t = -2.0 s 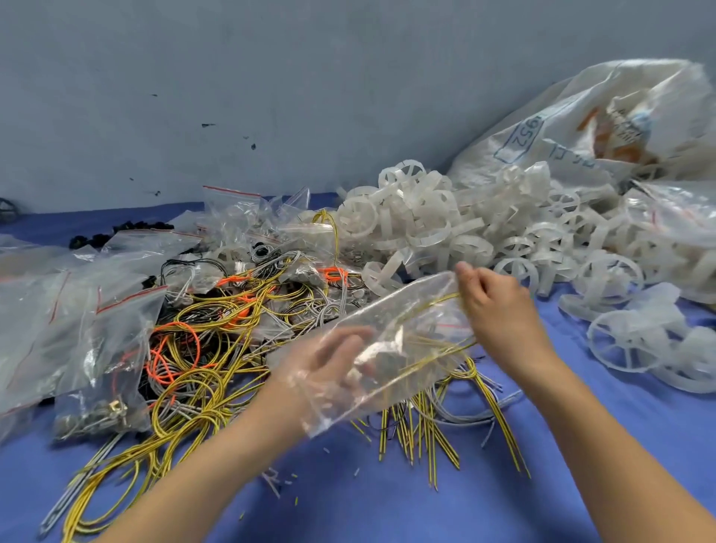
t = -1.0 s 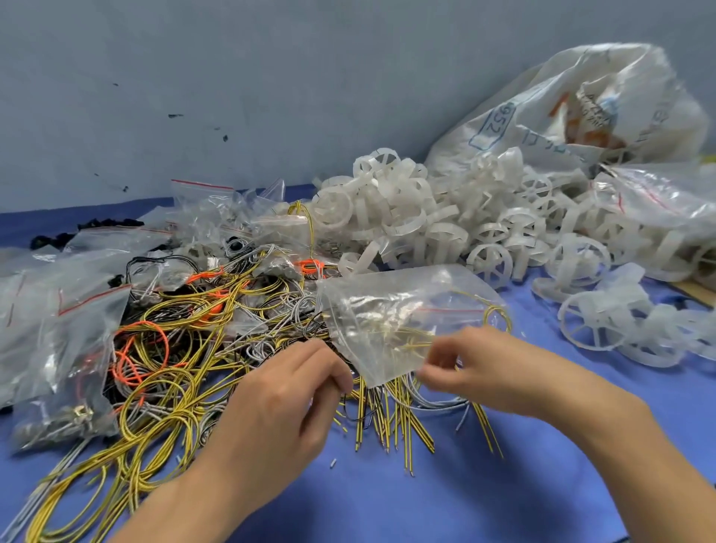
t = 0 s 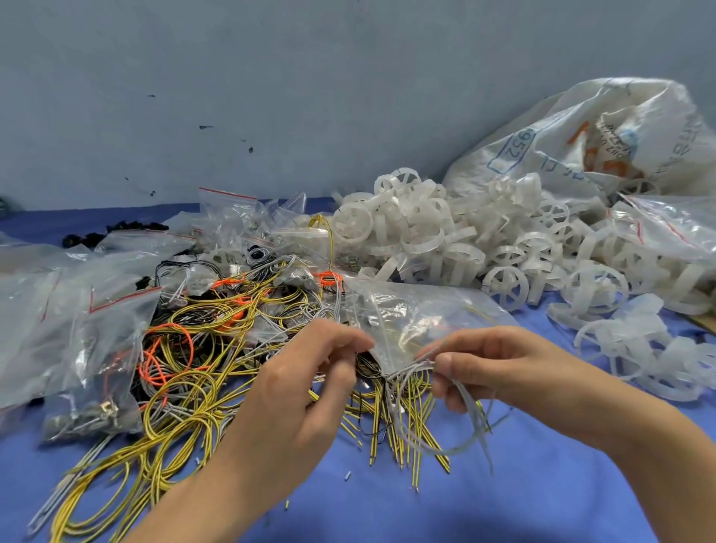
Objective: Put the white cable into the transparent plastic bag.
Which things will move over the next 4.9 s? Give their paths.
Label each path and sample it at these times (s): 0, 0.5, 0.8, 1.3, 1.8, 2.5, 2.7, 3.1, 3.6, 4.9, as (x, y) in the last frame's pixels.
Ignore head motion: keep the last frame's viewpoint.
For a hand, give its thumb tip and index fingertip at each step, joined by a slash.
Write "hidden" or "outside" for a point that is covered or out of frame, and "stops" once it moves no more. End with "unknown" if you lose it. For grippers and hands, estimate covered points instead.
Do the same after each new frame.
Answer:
white cable: (439, 405) (342, 351) (312, 339) (293, 329) (301, 336) (305, 342) (307, 342) (311, 345) (313, 348) (275, 319)
left hand: (353, 356)/(375, 349) (313, 324)/(329, 306) (281, 313)/(294, 303) (267, 313)/(288, 299) (272, 317)/(293, 307) (274, 326)/(291, 322) (278, 325)/(298, 319) (289, 342)/(313, 323) (288, 334)/(308, 326) (236, 308)/(257, 308)
right hand: (442, 364)/(416, 362) (401, 294)/(363, 309) (378, 311)/(356, 305) (354, 314)/(332, 310) (350, 313)/(332, 324) (360, 304)/(331, 322) (360, 304)/(332, 320) (358, 309)/(335, 325) (362, 310)/(340, 325) (386, 320)/(396, 330)

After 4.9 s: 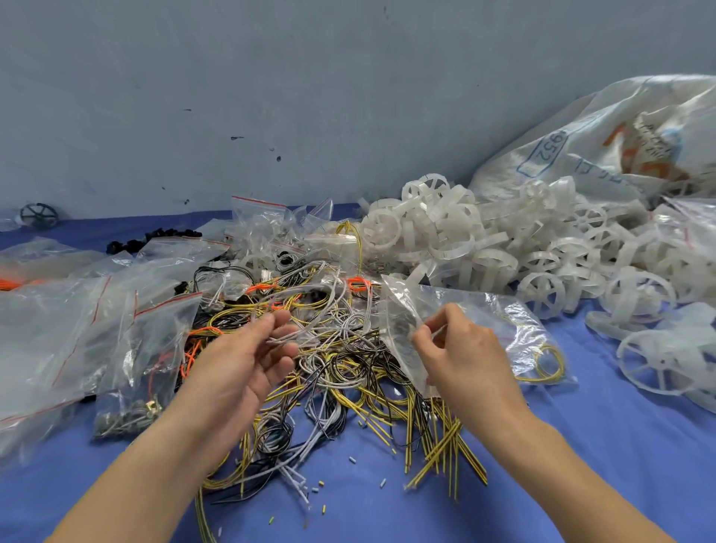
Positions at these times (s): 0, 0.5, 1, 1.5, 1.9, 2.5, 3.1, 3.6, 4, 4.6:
transparent plastic bag: (475, 325) (474, 329) (474, 338) (474, 338) (474, 338) (474, 338) (474, 338) (474, 338) (474, 338) (486, 336)
white cable: (313, 325) (267, 317) (294, 344) (155, 276) (212, 304) (292, 366) (286, 343) (332, 355) (359, 348) (341, 329)
left hand: (273, 314)/(293, 313) (223, 299)/(247, 304) (261, 327)/(281, 334) (110, 270)/(135, 269) (185, 296)/(208, 297) (264, 325)/(289, 330) (275, 322)/(298, 326) (320, 340)/(344, 345) (342, 340)/(359, 345) (308, 326)/(323, 329)
right hand: (419, 327)/(429, 338) (397, 332)/(402, 321) (373, 357)/(367, 341) (378, 355)/(374, 344) (379, 326)/(371, 321) (342, 346)/(330, 352) (312, 356)/(309, 349) (343, 341)/(339, 322) (379, 331)/(362, 323) (407, 336)/(415, 331)

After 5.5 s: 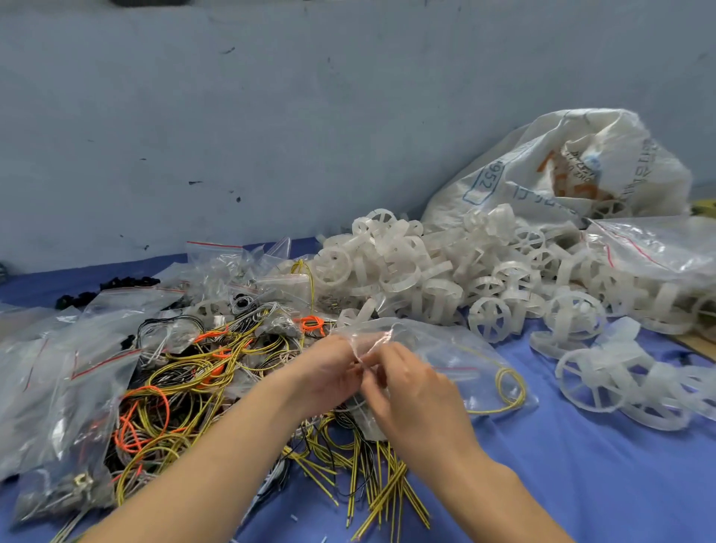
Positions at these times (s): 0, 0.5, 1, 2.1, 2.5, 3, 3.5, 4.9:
transparent plastic bag: (442, 360) (452, 368) (472, 372) (413, 393) stops
white cable: (375, 349) hidden hidden (438, 395) stops
coiled black cable: (199, 503) (199, 503) (199, 503) (199, 503) (202, 500) (189, 435) (171, 394) (229, 421)
right hand: (360, 369)/(363, 366) (347, 373)/(351, 371) (385, 339)/(383, 338) (273, 448)/(268, 440) (248, 461)/(242, 450) (185, 449)/(174, 426) (189, 406)/(171, 435) (229, 418)/(218, 432)

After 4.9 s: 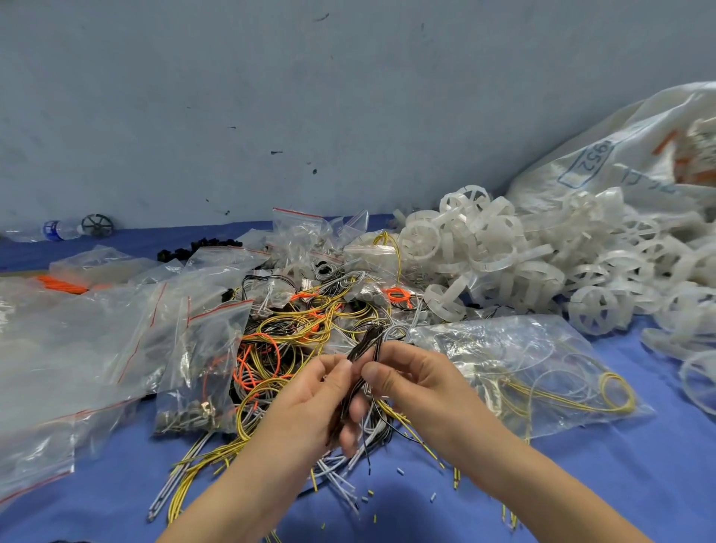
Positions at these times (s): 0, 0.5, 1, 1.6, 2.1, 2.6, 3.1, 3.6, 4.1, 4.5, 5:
transparent plastic bag: (524, 369) (524, 369) (528, 363) (522, 373) (544, 365) (545, 367) (530, 379) (503, 381) (504, 385) (511, 384) (513, 390)
coiled black cable: (358, 369) (389, 376) (392, 379) (423, 407) hidden hidden hidden (533, 379) stops
left hand: (354, 365)/(370, 368) (359, 407)/(381, 393) (364, 405)/(383, 398) (425, 420)/(458, 423) (447, 386)/(481, 394) unknown
right hand: (361, 366)/(353, 377) (391, 377)/(376, 384) (437, 366)/(438, 342) (423, 375)/(429, 378) (445, 365)/(450, 372) (453, 360)/(446, 360) (429, 362)/(431, 361) (400, 394)/(398, 381) (412, 376)/(410, 370) (422, 371)/(418, 364) (423, 340)/(420, 338)

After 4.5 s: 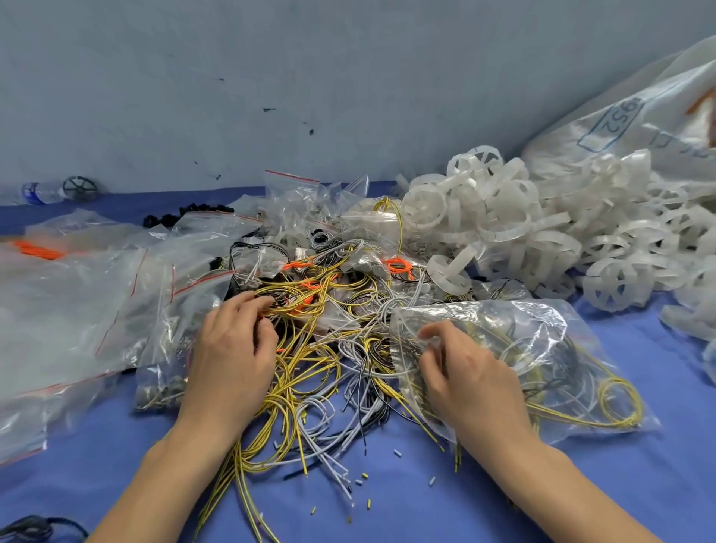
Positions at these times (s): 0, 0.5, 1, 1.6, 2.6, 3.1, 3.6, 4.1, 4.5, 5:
transparent plastic bag: (520, 364) (523, 370) (479, 386) (479, 386) (527, 366) (540, 355) (553, 354) (580, 358) (554, 346) (512, 369)
translucent white plastic wheel: (450, 272) (450, 272) (448, 270) (380, 336) (395, 351) (434, 363) (481, 348) (532, 332) (574, 319) (545, 340)
left hand: (264, 321)/(270, 300) (271, 334)/(275, 313) (273, 331)/(276, 309) (361, 343)/(367, 309) (361, 364)/(380, 357) (395, 348)/(421, 342) (467, 353)/(488, 355) unknown
right hand: (425, 349)/(421, 341) (427, 315)/(424, 313) (449, 264)/(452, 273) (370, 357)/(392, 332) (432, 353)/(437, 360) (452, 348)/(462, 356) (440, 340)/(447, 349) (440, 329)/(432, 325) (416, 342)/(408, 339) (482, 285)/(470, 289)

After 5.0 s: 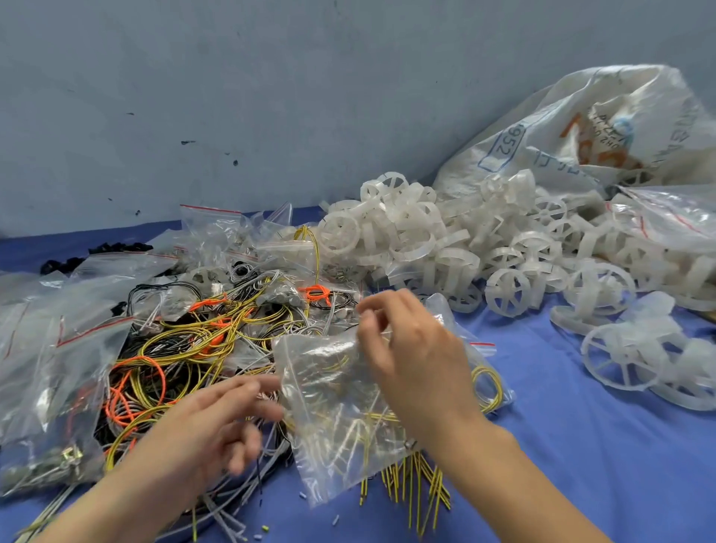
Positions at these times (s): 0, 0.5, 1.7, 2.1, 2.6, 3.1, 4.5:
transparent plastic bag: (375, 397) (344, 400) (344, 400) (344, 400) (344, 400) (358, 370) (401, 361)
translucent white plastic wheel: (456, 271) (456, 271) (343, 238) (177, 343) (228, 364) (285, 411) hidden
left hand: (260, 391)/(283, 391) (230, 377)/(256, 373) (250, 351)/(274, 347) (205, 364)/(233, 365) (203, 386)/(239, 385) (255, 415)/(287, 410) unknown
right hand: (365, 312)/(359, 315) (447, 286)/(435, 276) (335, 272)/(338, 262) (213, 378)/(220, 363) (236, 421)/(264, 437) (308, 354)/(322, 388) (298, 365)/(317, 390)

